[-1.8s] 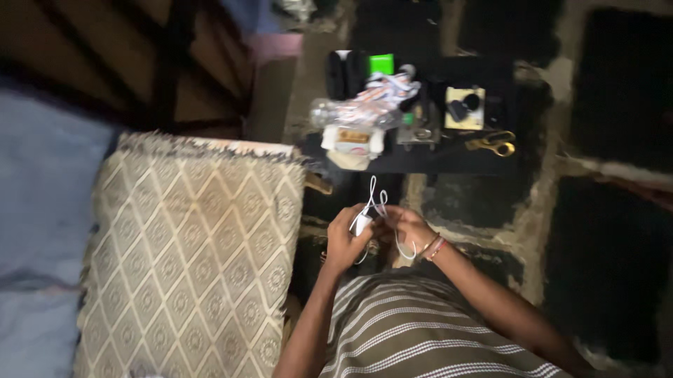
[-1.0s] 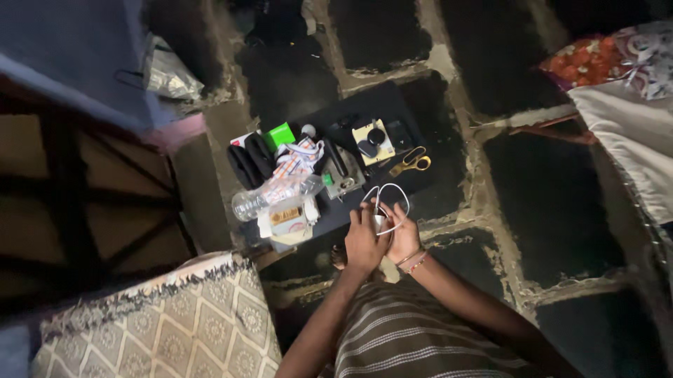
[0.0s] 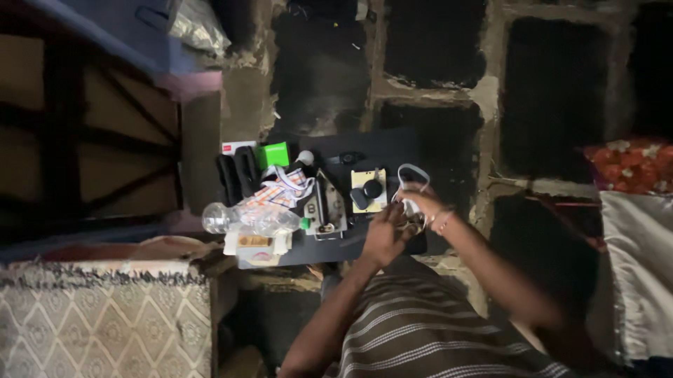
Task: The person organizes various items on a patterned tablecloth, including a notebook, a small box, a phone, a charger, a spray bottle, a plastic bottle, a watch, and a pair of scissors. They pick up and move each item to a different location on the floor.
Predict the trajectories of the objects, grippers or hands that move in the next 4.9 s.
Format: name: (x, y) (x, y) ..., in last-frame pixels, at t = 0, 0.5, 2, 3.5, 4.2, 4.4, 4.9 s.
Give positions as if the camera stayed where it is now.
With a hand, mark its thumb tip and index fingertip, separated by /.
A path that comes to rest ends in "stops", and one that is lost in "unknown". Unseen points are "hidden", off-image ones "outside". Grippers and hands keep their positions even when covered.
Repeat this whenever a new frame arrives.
white charger with cable: (410, 197) (398, 145) (423, 165) hidden hidden hidden hidden
left hand: (411, 230)/(400, 204) (398, 247)/(394, 221) (403, 251)/(400, 243) outside outside outside outside
right hand: (403, 192)/(402, 191) (397, 165)/(396, 149) (434, 160)/(434, 156) (223, 325)/(228, 323) (196, 319)/(203, 316) (193, 325)/(200, 322) (168, 353)/(173, 349)

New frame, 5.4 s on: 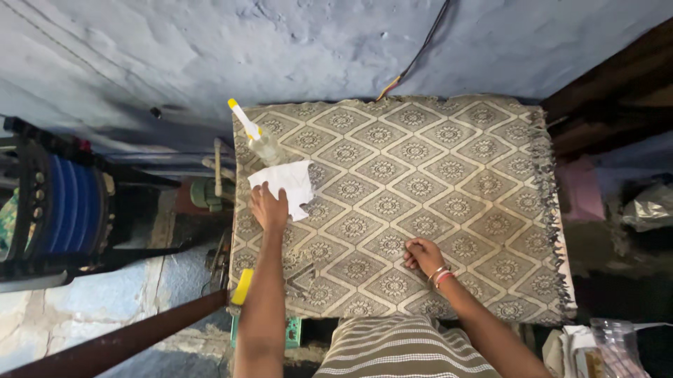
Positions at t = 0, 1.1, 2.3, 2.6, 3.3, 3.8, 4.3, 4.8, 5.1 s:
white cloth: (286, 186) (328, 215) (425, 297) (431, 283) (390, 212) (380, 199) stops
yellow sponge: (243, 287) (243, 287) (243, 287) (243, 287) (268, 281) (279, 244) (254, 170) (271, 172) (269, 169)
left hand: (282, 191)/(267, 183) (330, 234)/(325, 211) outside outside (284, 286)/(258, 267) (275, 234)/(271, 225) (270, 158)/(236, 142) (276, 133)/(240, 116) (272, 127)/(255, 124)
right hand: (408, 242)/(405, 245) (407, 245)/(404, 246) (427, 280)/(422, 272) (432, 265)/(426, 257) (403, 199)/(398, 191) (383, 220)/(382, 203) (389, 208)/(387, 198) stops

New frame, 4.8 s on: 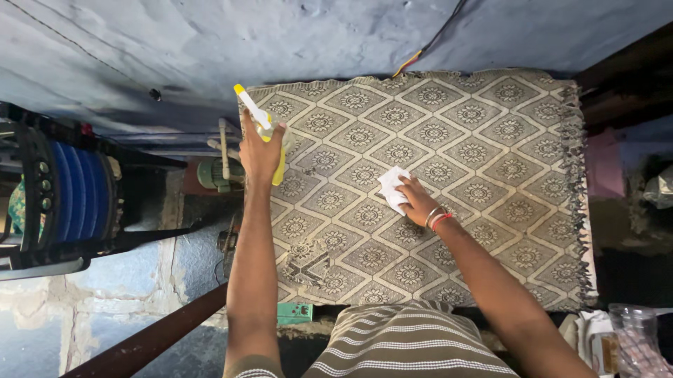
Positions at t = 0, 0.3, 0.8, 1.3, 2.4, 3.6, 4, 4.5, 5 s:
white cloth: (394, 188) (394, 188) (391, 186) (387, 221) (457, 319) outside outside outside outside
yellow sponge: (279, 168) (277, 164) (276, 168) hidden (475, 337) hidden hidden hidden hidden
clear spray bottle with white and yellow nozzle: (269, 130) (271, 128) (271, 131) (277, 158) (521, 317) outside outside outside outside
left hand: (283, 126)/(244, 108) (278, 120)/(260, 116) (274, 124)/(259, 119) (289, 154)/(272, 149) (501, 309)/(484, 282) outside outside outside outside
right hand: (401, 206)/(396, 191) (401, 204)/(396, 190) (399, 202)/(393, 188) (395, 237)/(394, 229) (459, 333)/(459, 323) outside outside outside outside

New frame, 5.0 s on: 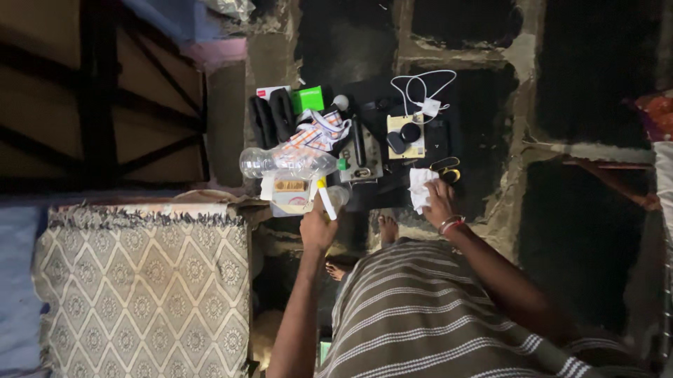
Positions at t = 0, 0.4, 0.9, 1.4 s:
yellow sponge: hidden (342, 256) (395, 213) (387, 190)
left hand: (341, 207)/(322, 190) (336, 220)/(324, 214) (377, 195)/(386, 200) (372, 211)/(374, 220)

